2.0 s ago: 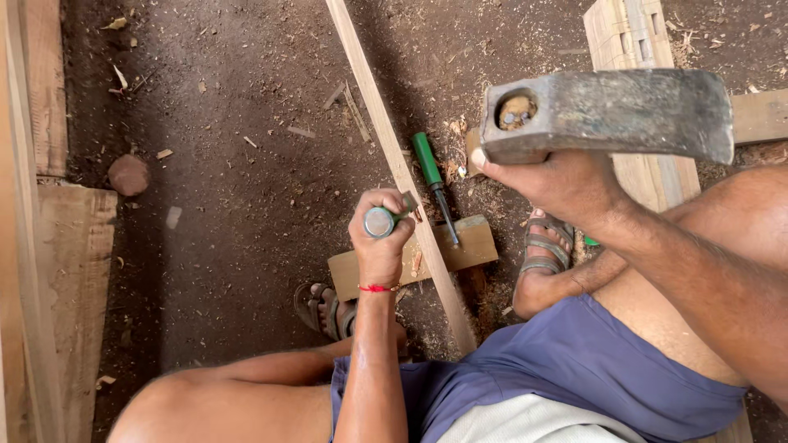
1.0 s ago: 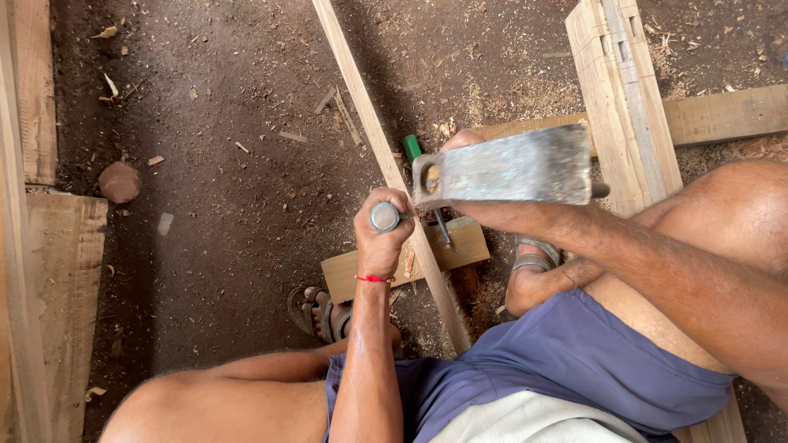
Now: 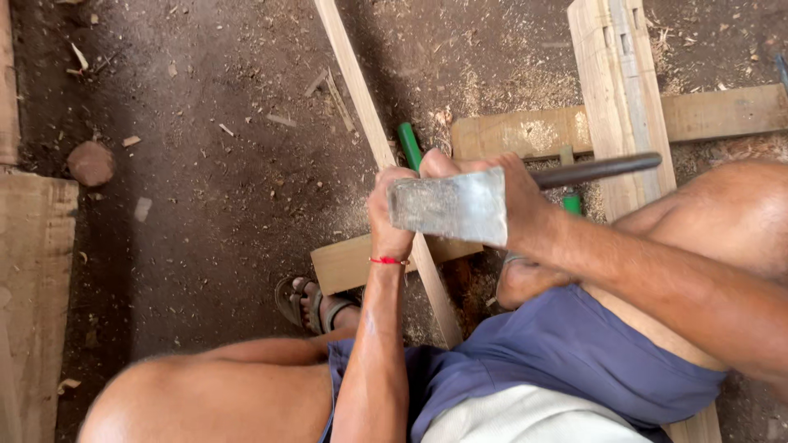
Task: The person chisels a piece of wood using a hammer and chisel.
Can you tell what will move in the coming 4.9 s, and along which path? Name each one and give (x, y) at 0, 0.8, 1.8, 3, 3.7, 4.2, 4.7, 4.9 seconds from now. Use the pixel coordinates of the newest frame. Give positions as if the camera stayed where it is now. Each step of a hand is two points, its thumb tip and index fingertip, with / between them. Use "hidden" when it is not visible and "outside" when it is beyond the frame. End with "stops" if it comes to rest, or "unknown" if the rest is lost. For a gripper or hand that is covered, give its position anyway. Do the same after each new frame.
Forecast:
adze-style hammer with wooden handle: (456, 203) (473, 166) (448, 187) (446, 203) (444, 195) (473, 170) (438, 202) (439, 207)
wide chisel with green handle: (393, 197) (393, 188) (394, 191) hidden (392, 184) (385, 184) stops
left hand: (419, 190)/(415, 185) (414, 196)/(402, 183) (430, 190)/(418, 179) (420, 190)/(414, 183) (414, 183)/(407, 177) (411, 194)/(398, 181) (421, 194)/(414, 186) (420, 194)/(414, 188)
right hand: (423, 211)/(447, 193) (446, 182)/(427, 181) (431, 194)/(446, 177) (414, 202)/(438, 184) (427, 201)/(443, 179) (445, 190)/(438, 171) (422, 203)/(439, 180) (423, 197)/(436, 180)

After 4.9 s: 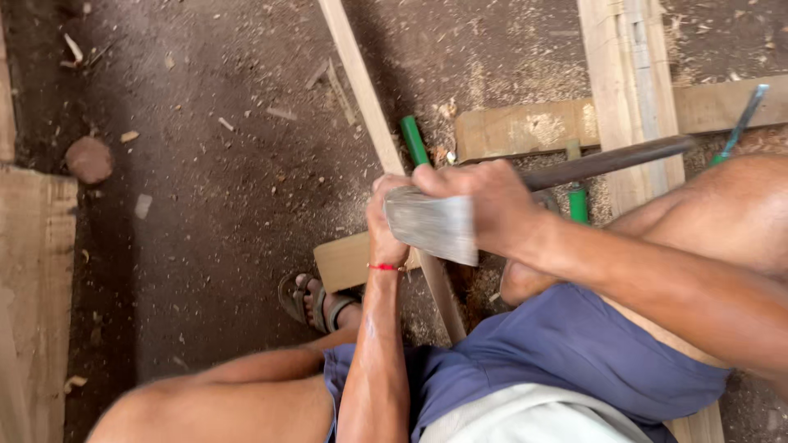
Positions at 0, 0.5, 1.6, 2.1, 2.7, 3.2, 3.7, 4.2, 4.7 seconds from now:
adze-style hammer with wooden handle: (443, 221) (430, 187) (622, 71) (627, 72) (615, 74) (612, 75) (584, 93) (563, 105) (524, 133)
wide chisel with green handle: (386, 196) (388, 194) (336, 195) stops
narrow chisel with green handle: (416, 145) (416, 145) (416, 145) (416, 145) (440, 161) (464, 160) (398, 186) (356, 125) (363, 142)
small reddish wood chip: hidden hidden hidden (307, 116) (274, 101) stops
left hand: (422, 202)/(416, 195) (422, 193)/(411, 178) (428, 203)/(397, 200) (399, 162)/(380, 151) (452, 196)/(420, 177) (461, 158)/(437, 121) (401, 177)/(387, 169) (395, 173)/(381, 168) (417, 188)/(404, 180)
right hand: (425, 211)/(440, 193) (430, 196)/(413, 179) (535, 84)/(549, 71) (534, 87)/(546, 80) (520, 92)/(534, 92) (515, 95)/(530, 87) (492, 111)/(508, 100) (469, 127)/(479, 120) (434, 155)/(450, 136)

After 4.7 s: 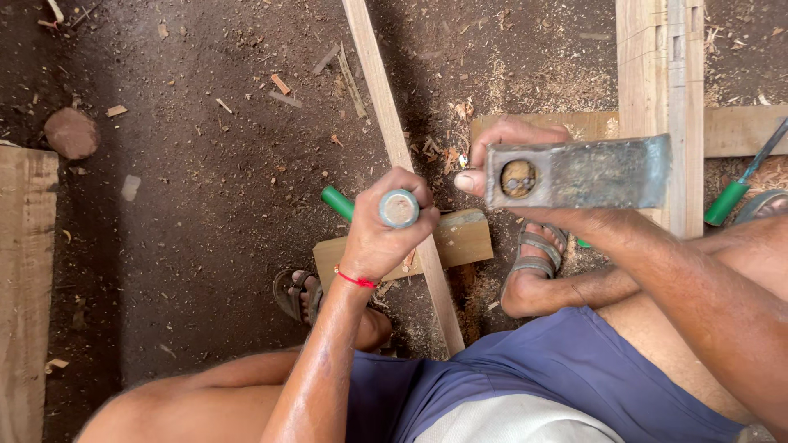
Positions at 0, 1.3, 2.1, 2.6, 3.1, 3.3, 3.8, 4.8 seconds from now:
adze-style hammer with wooden handle: (569, 175) (646, 142) (477, 237) (467, 254) (658, 166) (680, 144) (647, 142) (581, 173)
narrow chisel with green handle: (399, 209) (377, 219) hidden hidden (400, 181) (413, 200) (395, 218) (407, 203)
left hand: (435, 215)/(422, 205) (419, 218)/(399, 212) (458, 227)/(450, 210) (459, 233)/(452, 217) (434, 205)/(415, 159) (449, 218)/(423, 181) (435, 239)/(421, 221) (432, 231)/(435, 216)
right hand: (461, 186)/(480, 166) (517, 199)/(529, 180) (451, 233)/(471, 203) (466, 238)/(472, 217) (532, 203)/(544, 173) (538, 198)/(548, 168) (529, 198)/(542, 162) (512, 209)/(511, 185)

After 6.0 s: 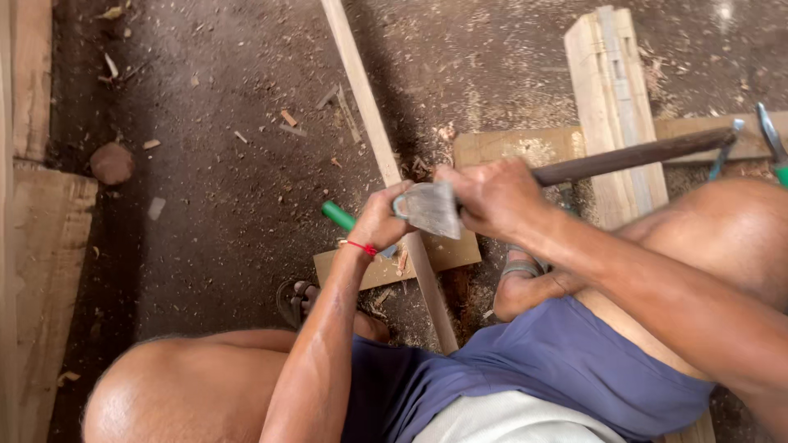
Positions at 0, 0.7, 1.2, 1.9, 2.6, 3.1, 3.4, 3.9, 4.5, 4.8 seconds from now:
adze-style hammer with wooden handle: (441, 207) (559, 104) (553, 135) (506, 176) (542, 118) (523, 140) (504, 195) (455, 200) (554, 157) (550, 113)
narrow chisel with green handle: (401, 207) (347, 160) (364, 183) (401, 177) (363, 187) (378, 200) (404, 208) (381, 190) (352, 166) (336, 185)
left hand: (431, 213)/(424, 186) (366, 173)/(345, 155) (388, 196)/(376, 177) (428, 177)/(414, 163) (399, 179)/(373, 180) (416, 197)/(394, 199) (438, 207)/(419, 198) (445, 219)/(435, 205) (391, 154)/(369, 155) (339, 150)/(323, 155)
right hand: (462, 198)/(459, 185) (499, 136)/(512, 124) (485, 163)/(494, 150) (462, 196)/(457, 160) (473, 169)/(485, 155) (449, 165)/(463, 155) (429, 176)/(448, 165) (424, 200)/(440, 178) (456, 164)/(468, 148) (479, 124)/(499, 116)

